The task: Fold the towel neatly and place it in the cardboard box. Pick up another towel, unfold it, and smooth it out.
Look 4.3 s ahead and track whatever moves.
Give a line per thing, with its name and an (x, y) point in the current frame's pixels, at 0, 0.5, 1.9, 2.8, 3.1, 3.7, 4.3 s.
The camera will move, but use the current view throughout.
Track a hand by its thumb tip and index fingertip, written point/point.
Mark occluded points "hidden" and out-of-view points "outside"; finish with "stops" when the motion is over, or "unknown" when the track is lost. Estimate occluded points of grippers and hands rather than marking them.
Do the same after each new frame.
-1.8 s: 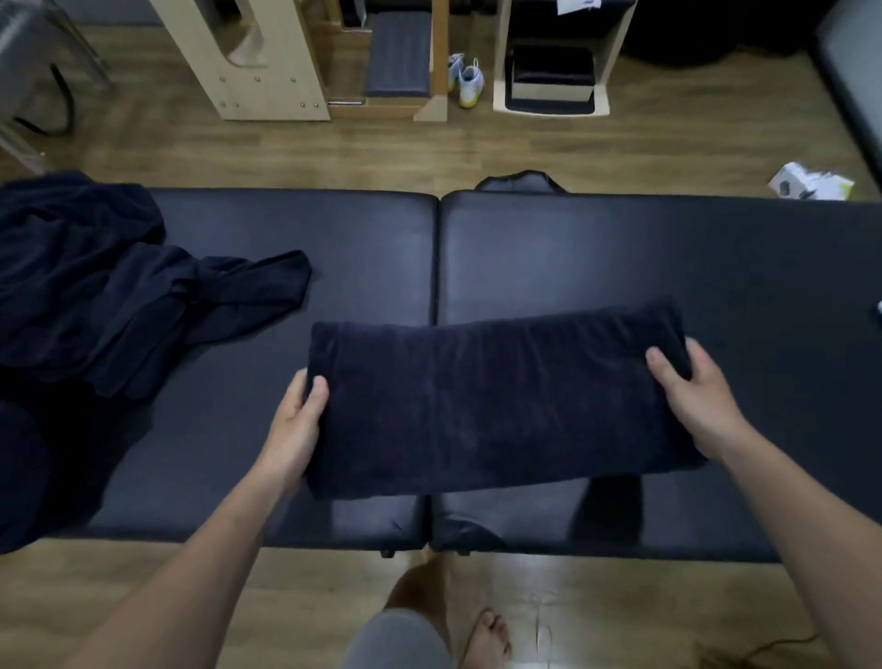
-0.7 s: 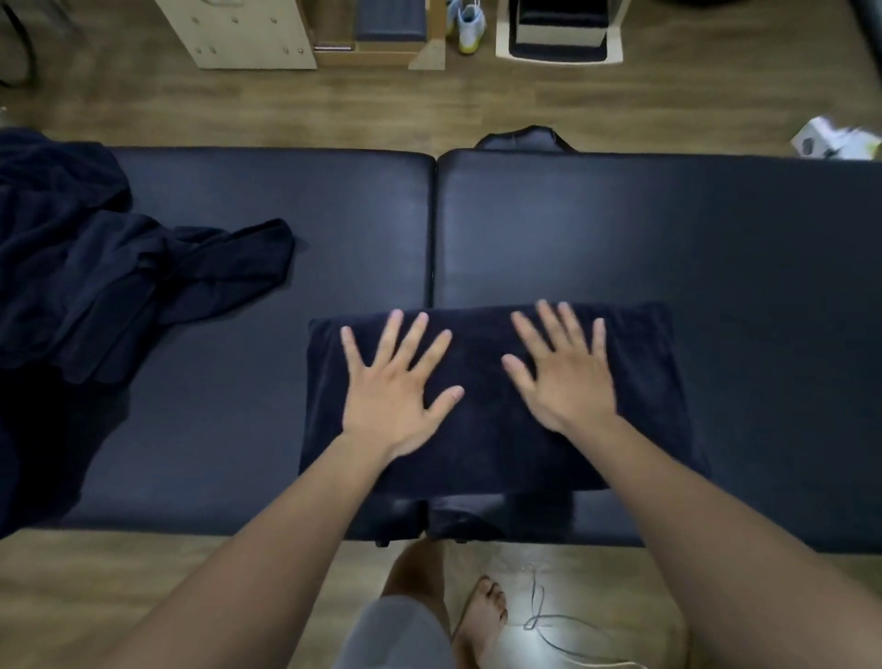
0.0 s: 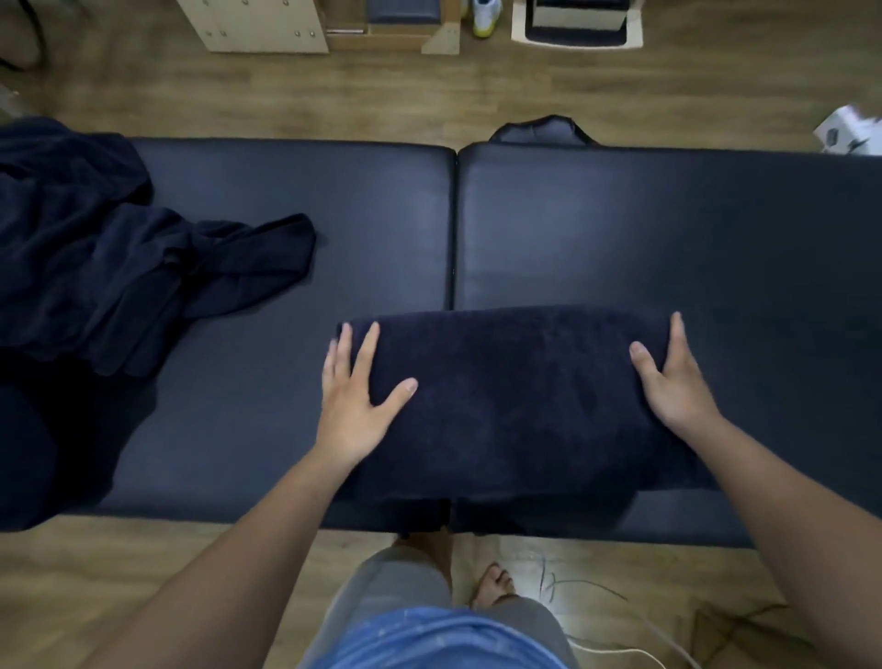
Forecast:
folded navy towel: (521, 403) (512, 427) outside outside outside outside hidden
left hand: (414, 377)/(374, 323) (409, 390)/(378, 382) outside outside outside outside unknown
right hand: (632, 343)/(676, 314) (641, 423)/(651, 441) outside outside outside outside unknown

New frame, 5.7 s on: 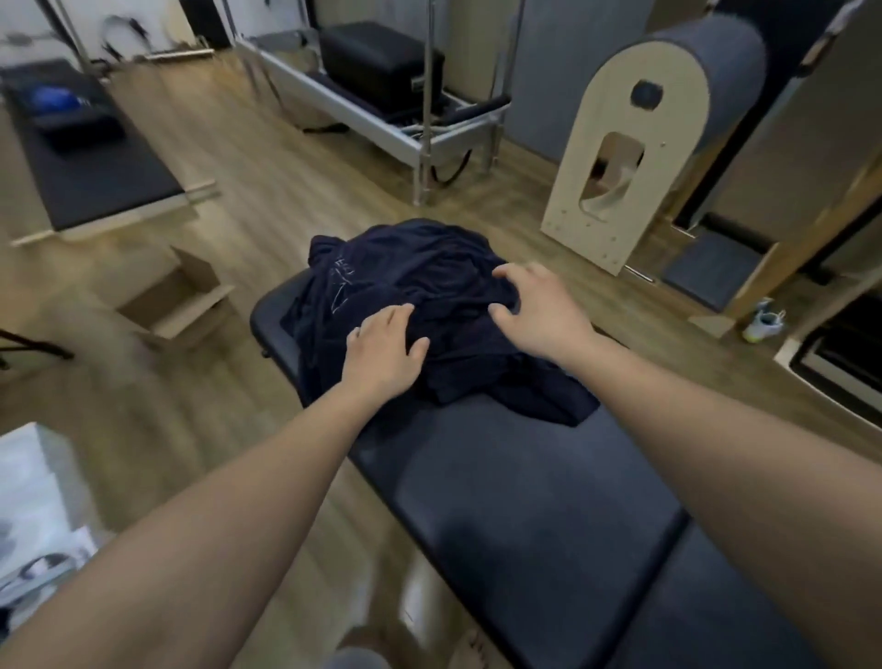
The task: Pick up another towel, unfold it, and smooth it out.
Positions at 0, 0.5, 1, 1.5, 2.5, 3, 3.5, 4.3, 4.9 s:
large navy towel with white logo: (441, 324) (387, 311) (400, 237) (624, 278) (756, 560) outside outside (730, 520) outside
left hand: (426, 337)/(407, 304) (363, 321)/(364, 314) (471, 77)/(481, 83) (608, 226)/(628, 211) (776, 565)/(790, 560) (807, 250)/(815, 263) (659, 257)/(650, 251) (712, 578)/(715, 582) (804, 333)/(808, 334)
right hand: (492, 301)/(493, 268) (384, 317)/(390, 300) (496, 105)/(486, 99) outside outside/(853, 625) outside outside (827, 656)/(789, 627) unknown

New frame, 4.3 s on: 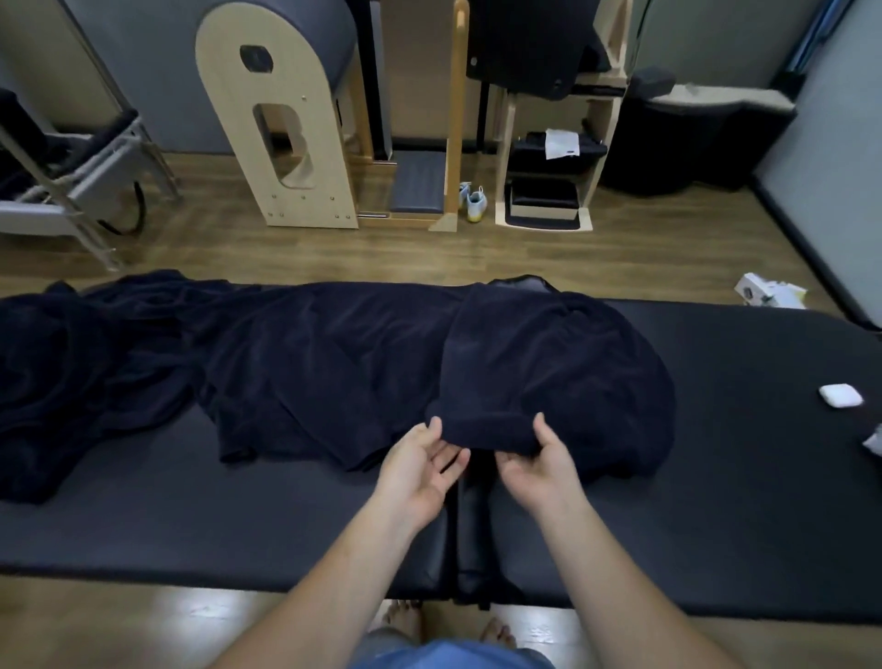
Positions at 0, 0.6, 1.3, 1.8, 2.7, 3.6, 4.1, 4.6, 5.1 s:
large navy towel with white logo: (441, 372) (529, 290) (503, 355) (456, 387) (464, 381) (464, 388) (472, 391) (395, 373) (369, 366)
left hand: (442, 423)/(441, 424) (358, 219)/(362, 217) (542, 434)/(540, 415) (448, 453)/(447, 448) (490, 414)/(501, 410) (545, 481)/(559, 454) (427, 499)/(420, 483) (268, 454)/(275, 450) (291, 413)/(274, 404)
right hand: (527, 411)/(509, 410) outside (575, 233)/(596, 186) (440, 472)/(444, 451) (700, 357)/(688, 355) (541, 427)/(538, 428) (547, 355)/(532, 350) (434, 391)/(420, 380) (407, 384)/(405, 384)

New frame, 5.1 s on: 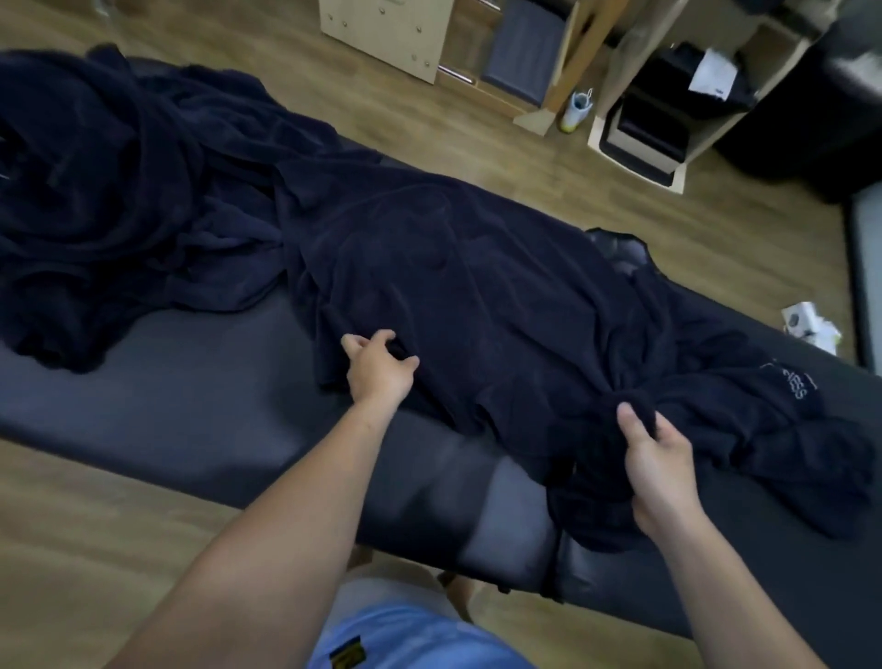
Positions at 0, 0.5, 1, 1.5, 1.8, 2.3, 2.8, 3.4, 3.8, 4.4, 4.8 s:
large navy towel with white logo: (551, 345) (545, 352) (545, 356) (668, 420) (761, 475) (853, 525) (803, 484) (689, 442) (712, 445) (760, 478) (734, 466)
left hand: (413, 352)/(388, 331) (351, 340)/(317, 339) (493, 363)/(480, 332) (759, 509)/(775, 526) (844, 539)/(840, 548) outside outside (804, 515)/(813, 536) (862, 533)/(863, 552) outside outside
right hand: (623, 402)/(610, 395) (636, 382)/(613, 378) (707, 447)/(695, 433) (703, 474)/(673, 459) (740, 470)/(737, 463) (766, 480)/(753, 472) (877, 521)/outside (770, 540)/(768, 533) (769, 511)/(757, 515) (730, 523)/(700, 538) (742, 517)/(755, 531)

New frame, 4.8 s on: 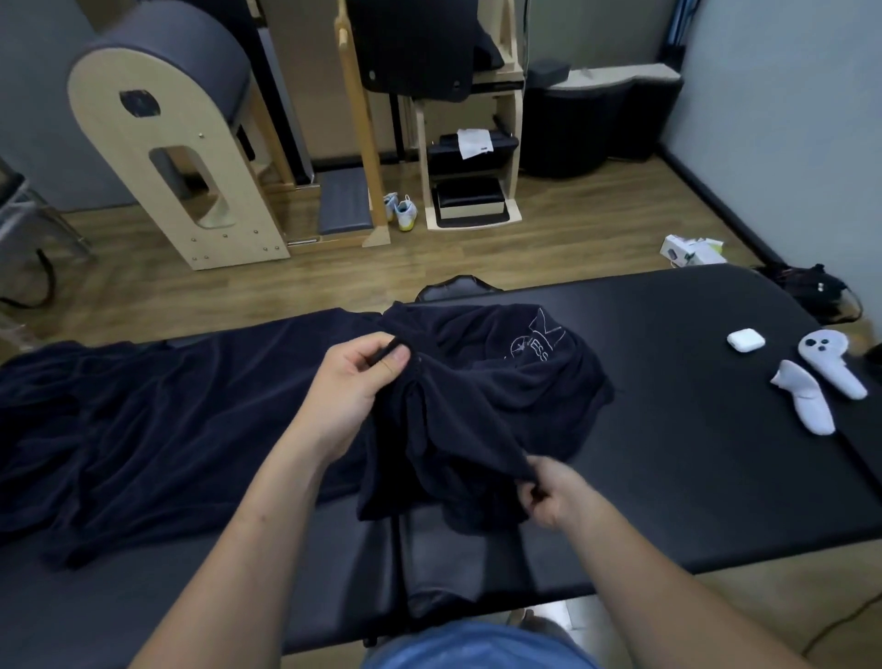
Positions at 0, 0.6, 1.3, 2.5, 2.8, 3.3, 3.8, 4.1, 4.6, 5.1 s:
large navy towel with white logo: (372, 421) (351, 420) (310, 420) (467, 391) (541, 383) (419, 394) (426, 402) (437, 409) (445, 413) (538, 238)
left hand: (408, 351)/(419, 366) (467, 334)/(475, 332) (453, 334)/(446, 338) (606, 391)/(615, 391) (532, 284)/(541, 285) (561, 258)/(573, 238) (481, 354)/(489, 331) (481, 357)/(524, 319) (518, 375)/(526, 375) outside
right hand: (512, 453)/(518, 458) (493, 290)/(487, 262) (456, 327)/(443, 318) outside outside (566, 273)/(579, 269) (655, 257)/(650, 261) (707, 263)/(701, 265) (806, 208)/(801, 201) outside

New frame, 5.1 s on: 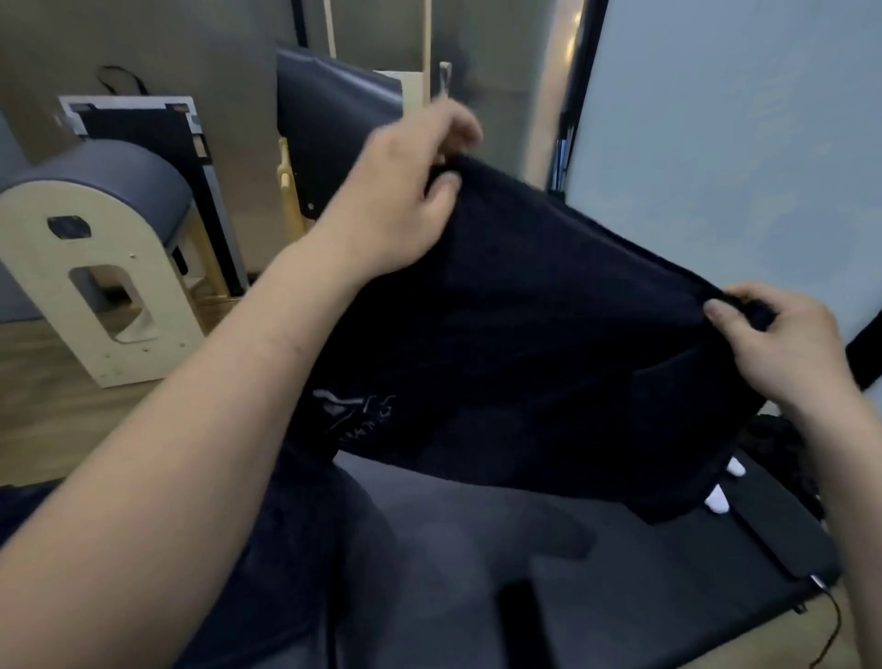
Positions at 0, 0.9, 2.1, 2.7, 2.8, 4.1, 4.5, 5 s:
large navy towel with white logo: (455, 372) (379, 559) (400, 574) (392, 564) (390, 562) (304, 577) (307, 580) (399, 482)
left hand: (437, 175)/(462, 154) (392, 526)/(387, 515) (532, 518)/(525, 507) (475, 524)/(463, 531) (454, 520)/(455, 515) (461, 557)/(474, 533) (465, 567)/(443, 566) (425, 443)/(434, 411)
right hand: (704, 306)/(703, 303) (607, 403)/(597, 392) (587, 474)/(567, 475) (608, 441)/(589, 443) (623, 437)/(601, 435) (533, 457)/(516, 454) (544, 461)/(520, 456) (600, 371)/(581, 357)

